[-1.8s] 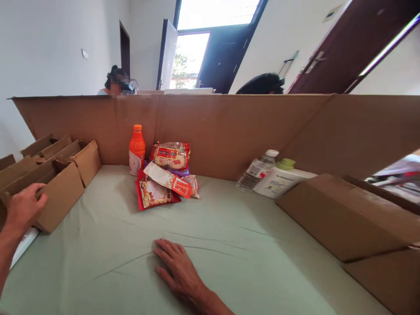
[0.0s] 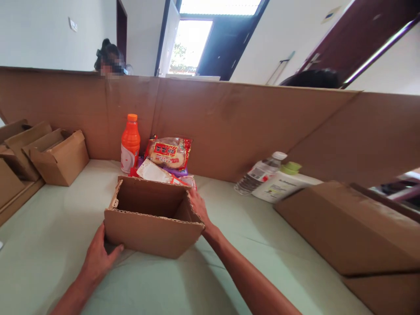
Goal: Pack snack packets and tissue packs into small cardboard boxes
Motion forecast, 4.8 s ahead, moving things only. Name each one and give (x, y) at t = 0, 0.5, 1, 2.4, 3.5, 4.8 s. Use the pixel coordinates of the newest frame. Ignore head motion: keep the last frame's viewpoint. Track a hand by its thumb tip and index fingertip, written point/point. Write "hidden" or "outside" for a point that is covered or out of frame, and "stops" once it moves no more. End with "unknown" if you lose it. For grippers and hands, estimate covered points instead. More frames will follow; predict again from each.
small cardboard box: (154, 220) (146, 216) (156, 231) stops
Three Squirrels snack pouch: (164, 175) (232, 221) outside outside outside (277, 136)
left hand: (119, 242)/(110, 221) (112, 236)/(99, 214) outside/(185, 296) outside outside (124, 227)/(134, 209)
right hand: (181, 202)/(180, 188) (255, 243)/(239, 245) outside outside outside (240, 217)/(223, 205)

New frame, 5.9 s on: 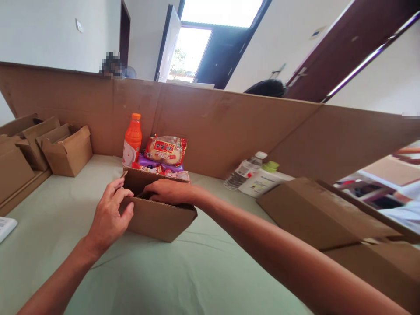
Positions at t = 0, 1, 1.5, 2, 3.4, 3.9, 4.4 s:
small cardboard box: (157, 210) (153, 207) (147, 210) (145, 202) (288, 201) (283, 210) (283, 210)
left hand: (127, 202)/(133, 198) (130, 195)/(132, 184) (129, 198)/(134, 190) (129, 189)/(131, 185) unknown
right hand: (152, 197)/(144, 199) (176, 194)/(177, 172) (165, 216)/(159, 197) (165, 217)/(152, 188) (302, 203)/(309, 195) (210, 234)/(201, 217) unknown

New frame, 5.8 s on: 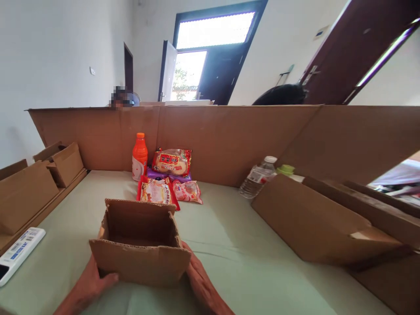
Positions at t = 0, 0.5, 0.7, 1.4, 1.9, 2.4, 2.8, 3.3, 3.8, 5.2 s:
small taped cardboard box: (141, 247) (171, 239) (172, 238) (166, 231) (171, 239) (169, 239) (167, 236) (166, 230) (166, 232) hidden
red-edged square snack packet: (157, 192) (157, 192) (157, 192) (216, 170) (167, 186) (153, 228) (162, 227) hidden hidden hidden
left hand: (114, 269)/(109, 235) (137, 256)/(126, 224) (131, 253)/(124, 230) (124, 243)/(112, 215) (145, 232)/(149, 228) (136, 238)/(144, 232) (130, 243)/(129, 224) (135, 224)/(134, 205) (136, 226)/(147, 217) (125, 272)/(134, 260)

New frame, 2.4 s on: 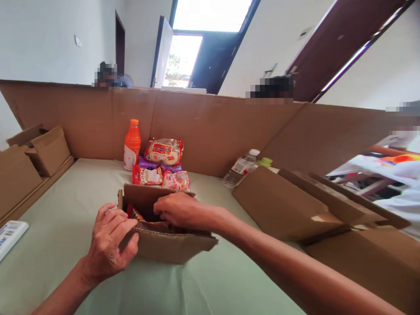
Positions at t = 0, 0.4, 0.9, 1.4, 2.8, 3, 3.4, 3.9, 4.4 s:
small taped cardboard box: (164, 229) (162, 226) (164, 219) (163, 220) hidden hidden hidden (344, 275) (344, 275)
long small cardboard box: (16, 179) (16, 179) (16, 179) (16, 179) (16, 179) (16, 179) outside (160, 244) (149, 236)
red-edged square snack packet: (148, 219) (158, 218) hidden hidden hidden hidden hidden hidden hidden
left hand: (132, 231)/(141, 225) (124, 235)/(123, 217) (129, 215)/(128, 197) (129, 217)/(141, 208) (117, 261)/(127, 249) (49, 215)/(53, 199) outside (102, 267)/(118, 270) (136, 233)/(145, 218)
right hand: (165, 212)/(162, 220) (220, 249)/(209, 219) (192, 223)/(210, 188) (182, 251)/(166, 210) unknown

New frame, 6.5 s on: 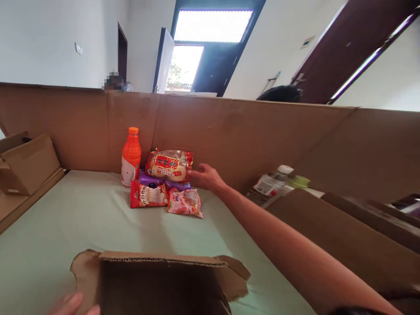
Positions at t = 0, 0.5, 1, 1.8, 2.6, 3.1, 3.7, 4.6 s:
rice cracker packet: (169, 164) (194, 163) outside outside outside stops
right hand: (186, 172)/(189, 169) (214, 151)/(219, 150) outside outside outside/(258, 282) outside/(231, 309) (237, 278)/(221, 273) outside

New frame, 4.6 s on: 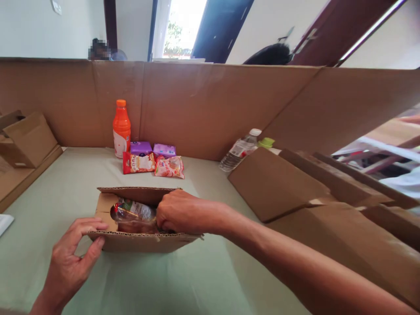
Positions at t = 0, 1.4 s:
long small cardboard box: (144, 222) (126, 217)
left hand: (97, 236)/(102, 231) (104, 212)/(113, 207)
right hand: (165, 220)/(167, 233) (149, 242)/(140, 205)

